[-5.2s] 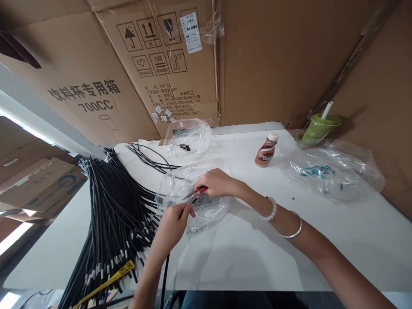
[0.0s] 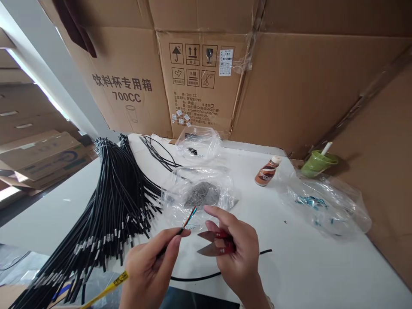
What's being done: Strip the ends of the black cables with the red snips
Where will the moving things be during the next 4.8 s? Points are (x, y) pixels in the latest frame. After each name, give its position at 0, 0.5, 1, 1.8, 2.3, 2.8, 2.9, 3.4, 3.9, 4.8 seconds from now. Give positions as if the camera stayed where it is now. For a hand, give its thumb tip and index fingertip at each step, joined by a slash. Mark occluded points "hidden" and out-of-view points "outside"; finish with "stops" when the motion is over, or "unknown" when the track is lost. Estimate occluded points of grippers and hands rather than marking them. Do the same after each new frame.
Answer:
red snips: (218, 244) (215, 243) (213, 232) (228, 203) (228, 210) (227, 245) (229, 258) (208, 216) (200, 217) (192, 215)
black cable: (187, 279) (186, 279) (186, 280) (184, 279) (186, 277) (188, 279) (189, 280) (181, 283) stops
left hand: (178, 238)/(185, 235) (178, 238)/(186, 237) (183, 240)/(191, 241) (182, 245)/(189, 248) (184, 239)/(191, 244) (179, 234)/(187, 244) (177, 234)/(183, 247) (176, 224)/(179, 247) (173, 226)/(174, 253) (181, 227)/(178, 254)
right hand: (213, 226)/(203, 211) (203, 229)/(195, 212) (192, 227)/(182, 210) (211, 216)/(203, 216) (205, 218)/(194, 205) (197, 238)/(198, 236) (198, 242)/(196, 242) (184, 216)/(180, 214) (180, 219)/(178, 222) (180, 225)/(179, 223)

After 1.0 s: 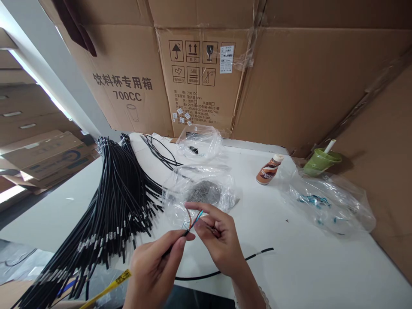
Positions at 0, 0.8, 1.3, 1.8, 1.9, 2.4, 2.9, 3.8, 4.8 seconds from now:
red snips: (214, 231) (229, 202) (229, 209) (228, 244) (230, 257) (209, 215) (201, 216) (193, 214) (197, 201)
black cable: (187, 279) (185, 278) (186, 275) (189, 277) (189, 278) (182, 281) (181, 285) (180, 283) (175, 230)
left hand: (184, 238)/(192, 240) (182, 244)/(190, 247) (185, 237)/(191, 243) (180, 233)/(187, 242) (177, 233)/(184, 246) (177, 222)/(180, 246) (174, 225)/(174, 251) (181, 226)/(179, 253) (173, 234)/(161, 257)
right hand: (193, 226)/(182, 209) (211, 215)/(203, 215) (206, 217)/(194, 204) (198, 237)/(199, 235) (199, 241)/(197, 242) (185, 214)/(181, 213) (180, 217)/(179, 221) (181, 223)/(180, 221) (176, 220)/(183, 222)

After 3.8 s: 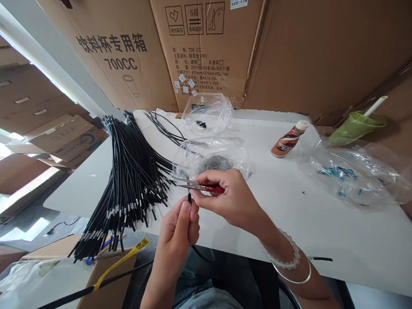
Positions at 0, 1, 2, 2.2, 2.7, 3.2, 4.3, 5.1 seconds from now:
red snips: (203, 186) (206, 172) (217, 200) (218, 200) (218, 201) (223, 199) (213, 183) (216, 177)
black cable: (194, 249) (185, 202) (188, 201) (188, 201) (188, 203) (191, 203) (196, 200) (199, 200)
left hand: (191, 198)/(191, 222) (183, 206)/(173, 226) (187, 203)/(180, 225) (187, 202)/(179, 227) (187, 205)/(179, 228) (190, 202)/(182, 227) (193, 200)/(189, 222) (196, 196)/(195, 221)
right hand: (190, 195)/(189, 193) (185, 192)/(193, 194) (206, 210)/(211, 216) (205, 210)/(212, 216) (204, 214)/(212, 216) (210, 210)/(227, 216) (194, 195)/(199, 191) (200, 183)/(201, 192)

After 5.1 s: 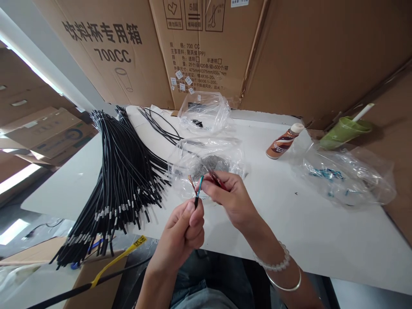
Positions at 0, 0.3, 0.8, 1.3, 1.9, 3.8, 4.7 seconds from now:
red snips: (214, 179) (212, 178) (210, 170) (233, 178) (223, 185) (215, 269) hidden
black cable: (196, 203) (194, 204) (196, 206) (210, 208) (213, 208) (197, 216) (207, 238)
left hand: (194, 199)/(192, 225) (193, 206)/(183, 228) (194, 209)/(183, 229) (209, 209)/(205, 235) (211, 211)/(208, 234) (197, 205)/(191, 235) (211, 224)/(185, 252)
right hand: (198, 185)/(199, 194) (194, 190)/(197, 186) (197, 181)/(194, 196) (213, 195)/(224, 188) (221, 198)/(220, 200) (224, 230)/(211, 225) (224, 233)/(234, 232)

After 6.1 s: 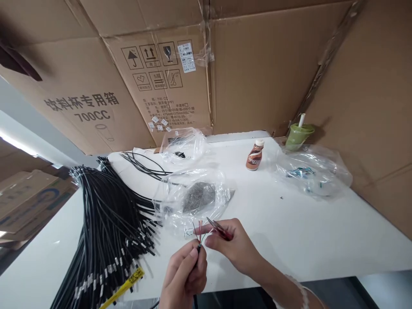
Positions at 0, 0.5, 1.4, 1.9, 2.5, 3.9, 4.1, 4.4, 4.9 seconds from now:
red snips: (220, 229) (226, 238) (201, 227) (202, 221) (200, 226) (183, 238) (182, 239) (196, 249) (193, 246)
black cable: (198, 249) (199, 256) (185, 263) (181, 260) (180, 279) (179, 291) (175, 286) (174, 281) (179, 289)
left hand: (198, 245)/(197, 273) (196, 252)/(194, 282) (183, 262)/(178, 285) (177, 259)/(173, 284) (180, 280)/(171, 302) (177, 292)/outside (171, 288)/outside (168, 284)/(167, 307) (172, 293)/outside
right hand: (197, 243)/(192, 238) (201, 244)/(193, 253) (177, 279)/(192, 248) (177, 247)/(179, 247) (179, 257)/(189, 257) (166, 279)/(166, 279) (160, 276)/(159, 278) (166, 273)/(170, 268) unknown

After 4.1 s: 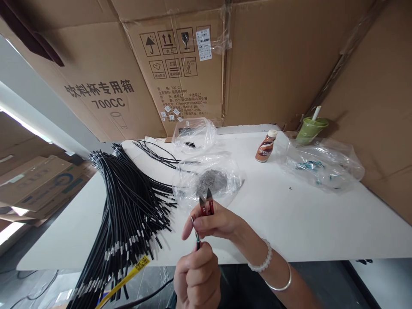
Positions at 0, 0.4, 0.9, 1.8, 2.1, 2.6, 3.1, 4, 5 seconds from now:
red snips: (207, 205) (218, 216) (215, 212) (210, 206) (211, 197) (217, 184) (288, 276) hidden (262, 282)
black cable: (198, 245) (197, 241) (199, 250) (196, 242) (193, 231) (196, 233) (184, 245) outside (225, 271)
left hand: (194, 247)/(193, 269) (191, 244)/(189, 264) (196, 250)/(190, 272) (194, 243)/(191, 269) (191, 229)/(196, 252) (195, 241)/(199, 261) (187, 262)/(195, 282) outside (191, 258)/(193, 282)
right hand: (193, 228)/(187, 236) (194, 231)/(195, 229) unknown

